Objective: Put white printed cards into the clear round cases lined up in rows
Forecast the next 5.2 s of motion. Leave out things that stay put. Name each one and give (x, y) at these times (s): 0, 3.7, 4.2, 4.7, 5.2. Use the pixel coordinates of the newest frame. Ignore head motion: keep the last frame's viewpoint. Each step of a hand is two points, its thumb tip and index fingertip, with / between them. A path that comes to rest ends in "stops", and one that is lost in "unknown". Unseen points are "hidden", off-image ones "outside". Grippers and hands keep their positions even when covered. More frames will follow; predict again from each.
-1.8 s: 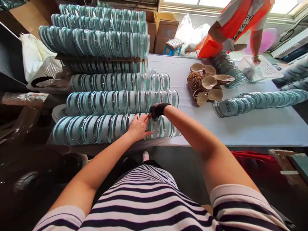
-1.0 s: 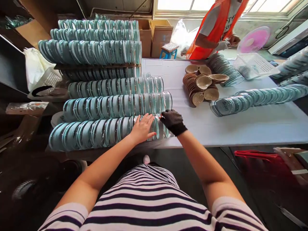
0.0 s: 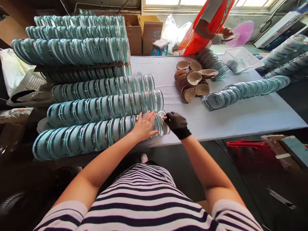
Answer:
stack of white printed cards: hidden (54, 125) (43, 125) outside (71, 144)
left hand: (157, 132)/(155, 115) (50, 130)/(47, 130) (40, 128)/(39, 124) unknown

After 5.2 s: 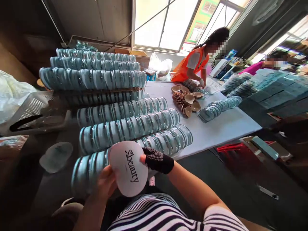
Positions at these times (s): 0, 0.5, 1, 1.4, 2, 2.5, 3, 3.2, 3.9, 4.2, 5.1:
stack of white printed cards: (128, 168) (184, 155) (178, 142) (168, 137) (174, 121) (181, 122) (180, 122) (180, 122) (181, 122) (181, 123) (178, 127)
white printed card: hidden hidden hidden hidden (204, 143) (198, 146) (187, 140) hidden hidden hidden hidden
left hand: (120, 164)/(122, 160) (178, 150)/(178, 148) (183, 144)/(180, 144) (170, 140)/(168, 139) (173, 126)/(171, 123) (180, 125)/(177, 122) (179, 125)/(178, 122) (179, 125)/(177, 122) (179, 126)/(178, 122) (179, 126)/(177, 123) (184, 130)/(179, 128)
right hand: (137, 152)/(133, 154) (190, 147)/(179, 149) (188, 138)/(177, 140) (184, 142)/(181, 132) (215, 147)/(211, 149) (209, 150)/(203, 149) (193, 142)/(192, 144) (187, 142)/(185, 144) (189, 137)/(188, 144) (186, 136)/(189, 142) (193, 132)/(193, 124)

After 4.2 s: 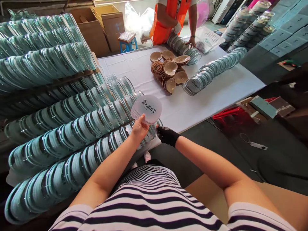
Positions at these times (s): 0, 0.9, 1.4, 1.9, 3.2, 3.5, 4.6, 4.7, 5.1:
stack of white printed cards: (147, 109) (136, 119) (131, 113) (131, 114) (118, 120) stops
white printed card: hidden (146, 116) (159, 144) (149, 133) hidden hidden hidden hidden hidden
white printed card: hidden hidden hidden hidden (154, 122) (147, 151) (141, 139) hidden hidden
left hand: (144, 115)/(143, 110) (142, 123)/(139, 119) (131, 119)/(130, 114) (131, 119)/(129, 114) (121, 125)/(116, 121) (118, 125)/(115, 119) stops
right hand: (155, 125)/(158, 130) (152, 123)/(155, 111) (168, 150)/(164, 144) (150, 135)/(152, 134) (154, 136)/(155, 134) (153, 158)/(154, 157) (143, 143)/(145, 142) (143, 142)/(145, 141) (140, 144)/(139, 145)

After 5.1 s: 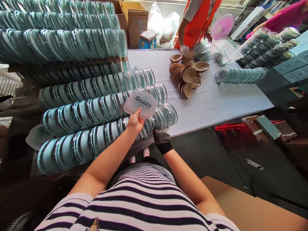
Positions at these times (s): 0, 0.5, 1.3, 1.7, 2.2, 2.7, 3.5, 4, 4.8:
stack of white printed cards: (141, 105) (140, 105) (132, 110) (128, 107) (130, 109) (130, 109) (115, 111) stops
white printed card: hidden hidden (154, 111) (146, 133) hidden hidden hidden hidden hidden
white printed card: hidden hidden hidden hidden hidden hidden (143, 150) (135, 134) hidden
left hand: (141, 109)/(137, 104) (142, 110)/(136, 104) (139, 114)/(136, 110) (128, 111)/(126, 107) (130, 112)/(127, 107) (131, 113)/(127, 108) (114, 114)/(112, 110) stops
right hand: (153, 132)/(152, 134) (149, 130)/(149, 135) (161, 124)/(159, 121) (149, 141)/(150, 139) (146, 133)/(146, 134) unknown

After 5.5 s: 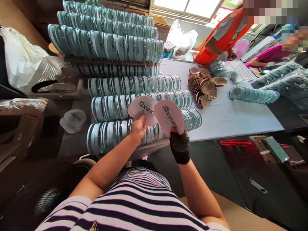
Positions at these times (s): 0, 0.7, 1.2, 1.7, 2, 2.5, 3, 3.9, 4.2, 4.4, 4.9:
stack of white printed cards: (142, 110) (140, 110) (140, 111) (134, 116) (127, 110) (127, 110) (127, 110) (118, 117) (112, 112) stops
white printed card: (169, 117) (153, 134) hidden hidden hidden hidden hidden hidden hidden hidden hidden
white printed card: hidden hidden hidden (145, 115) (151, 148) (143, 141) (142, 133) hidden hidden hidden hidden
white printed card: hidden hidden hidden hidden hidden hidden hidden (129, 117) (144, 136) (134, 155) (130, 137)
left hand: (145, 113)/(142, 110) (140, 111)/(137, 108) (141, 112)/(138, 108) (143, 118)/(139, 116) (128, 110)/(123, 107) (128, 111)/(123, 108) (128, 112)/(124, 108) (130, 119)/(127, 117) (114, 114)/(112, 112) (111, 113)/(107, 111) (110, 113)/(107, 110)
right hand: (171, 129)/(169, 125) (156, 139)/(156, 139) (151, 137)/(152, 142) (149, 124)/(149, 119) (158, 156)/(155, 147) (146, 141)/(147, 141) (144, 138)/(143, 139) (135, 127)/(136, 116) (146, 145)/(148, 135) (137, 163)/(135, 151) (133, 141)/(134, 141)

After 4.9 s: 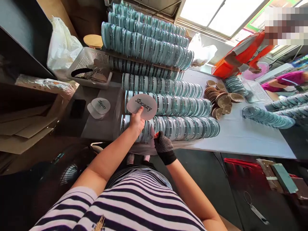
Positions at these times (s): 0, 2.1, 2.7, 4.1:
stack of white printed cards: (142, 107) (140, 115) (121, 109) (125, 113)
white printed card: hidden (149, 116) (152, 146) hidden
left hand: (142, 107)/(139, 104) (147, 116)/(142, 112) (121, 109)/(117, 106) (124, 112)/(122, 110)
right hand: (156, 137)/(156, 138) (155, 127)/(167, 114) (157, 155)/(157, 143) (141, 139)/(140, 140)

